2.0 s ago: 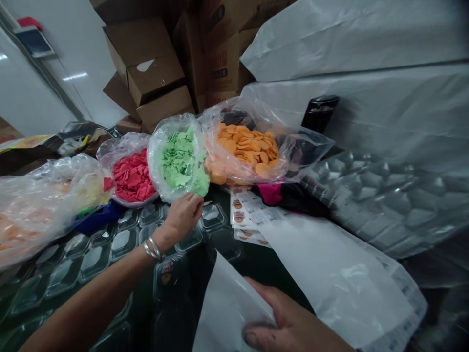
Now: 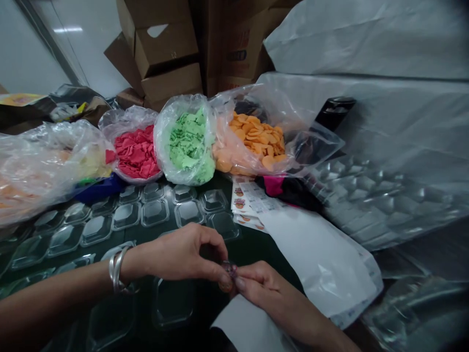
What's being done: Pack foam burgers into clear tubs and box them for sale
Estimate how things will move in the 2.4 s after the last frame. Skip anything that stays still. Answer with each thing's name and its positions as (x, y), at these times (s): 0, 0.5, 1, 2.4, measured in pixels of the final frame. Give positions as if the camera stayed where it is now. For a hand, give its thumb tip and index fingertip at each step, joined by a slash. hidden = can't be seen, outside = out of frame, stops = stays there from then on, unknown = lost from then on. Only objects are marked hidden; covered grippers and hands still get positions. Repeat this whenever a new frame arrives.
white sticker backing sheet: (251, 326) (249, 282) (241, 271) (257, 299)
burger sticker: (229, 270) (211, 193) (212, 194) (212, 197)
left hand: (229, 277)/(227, 272) (204, 192)/(209, 194) (205, 192)/(210, 192) (214, 189)/(212, 185)
right hand: (228, 277)/(241, 307) (225, 232)/(220, 225) (221, 229)/(218, 224) (241, 241)/(236, 250)

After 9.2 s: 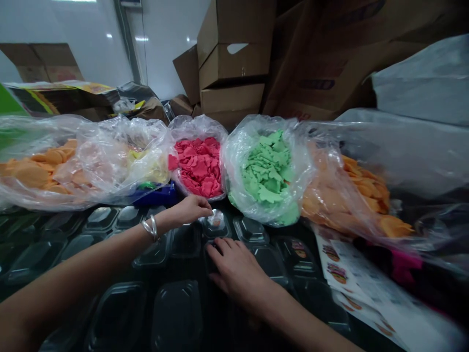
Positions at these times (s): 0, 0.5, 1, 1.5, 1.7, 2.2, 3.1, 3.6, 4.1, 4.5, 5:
sheet of burger stickers: (352, 266) (352, 266) (352, 266) (352, 266) (352, 266) (358, 277) (359, 248) (226, 310) (191, 343) (192, 327) (180, 322)
burger sticker: hidden hidden hidden hidden hidden hidden hidden (262, 285) (215, 281) (218, 275) (210, 276)
burger sticker: hidden hidden hidden hidden hidden hidden hidden (267, 318) (219, 309) (224, 304) (215, 307)
left hand: (212, 214)/(212, 217) (213, 214)/(212, 219) (213, 218)/(211, 215) (262, 236)/(263, 241) (354, 297)/(341, 288) (359, 287)/(348, 284) (365, 271)/(346, 272) outside outside outside outside
right hand: (214, 273)/(208, 250) (213, 273)/(208, 250) (212, 272)/(209, 251) (296, 342)/(293, 301) outside/(432, 351) outside outside/(432, 334) outside outside outside outside

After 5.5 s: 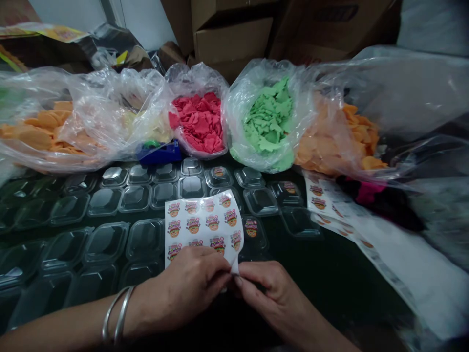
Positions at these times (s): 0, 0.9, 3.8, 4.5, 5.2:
left hand: (224, 275)/(226, 283) (228, 257)/(231, 267) (192, 166)/(188, 166) (188, 164)/(183, 167) (190, 170)/(185, 172)
right hand: (233, 276)/(244, 304) (243, 264)/(232, 262) (218, 225)/(215, 200) (182, 225)/(181, 202) (182, 225)/(181, 202)

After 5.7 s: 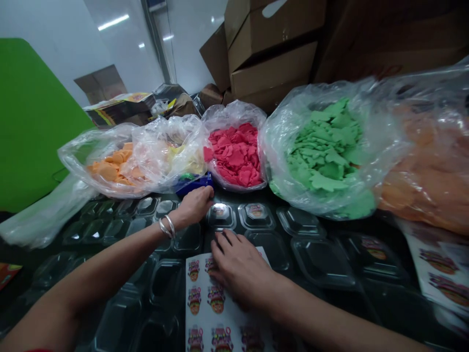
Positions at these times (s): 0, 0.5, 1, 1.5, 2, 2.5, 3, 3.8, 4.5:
sheet of burger stickers: (224, 309) (224, 309) outside outside (248, 348) (239, 332) (242, 294) stops
burger sticker: hidden hidden (249, 277) (255, 270) (244, 248) (222, 241) (191, 233) (190, 209) (193, 214)
burger sticker: hidden hidden (262, 305) (268, 304) (260, 283) (257, 288) (252, 288) stops
left hand: (211, 201)/(212, 196) (195, 218)/(199, 207) (215, 275)/(226, 276) (250, 259)/(261, 249) (244, 266)/(239, 269) (209, 239)/(212, 243) (183, 243)/(187, 243) (184, 204)/(186, 205) (187, 210)/(191, 208)
right hand: (209, 271)/(211, 242) (210, 274)/(209, 251) (282, 303)/(278, 282) (270, 273)/(261, 249) (244, 273)/(242, 281) (249, 282)/(251, 295) (185, 234)/(195, 239) (193, 223)/(190, 193) (193, 224)/(189, 196)

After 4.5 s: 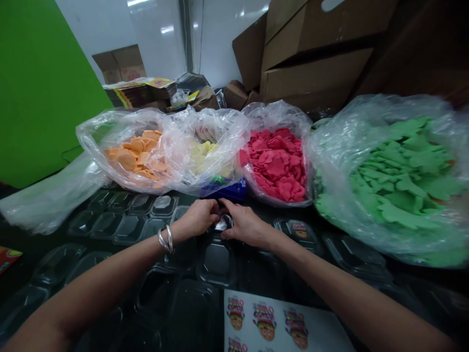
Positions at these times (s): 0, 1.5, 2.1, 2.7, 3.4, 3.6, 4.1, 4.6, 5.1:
sheet of burger stickers: (278, 328) outside outside (268, 307) stops
burger sticker: (296, 327) outside outside (249, 266) (203, 255) (193, 251) (191, 217) stops
left hand: (218, 218)/(221, 216) outside outside (239, 272)/(233, 290) (179, 249)/(194, 239) (181, 251)/(187, 247) (177, 219)/(178, 221) (179, 210)/(183, 213) (180, 211)/(183, 216)
right hand: (222, 235)/(218, 201) outside outside (315, 293)/(317, 295) (191, 260)/(198, 273) (183, 255)/(192, 272) (192, 218)/(195, 214) (188, 229)/(186, 203) (188, 230)/(187, 202)

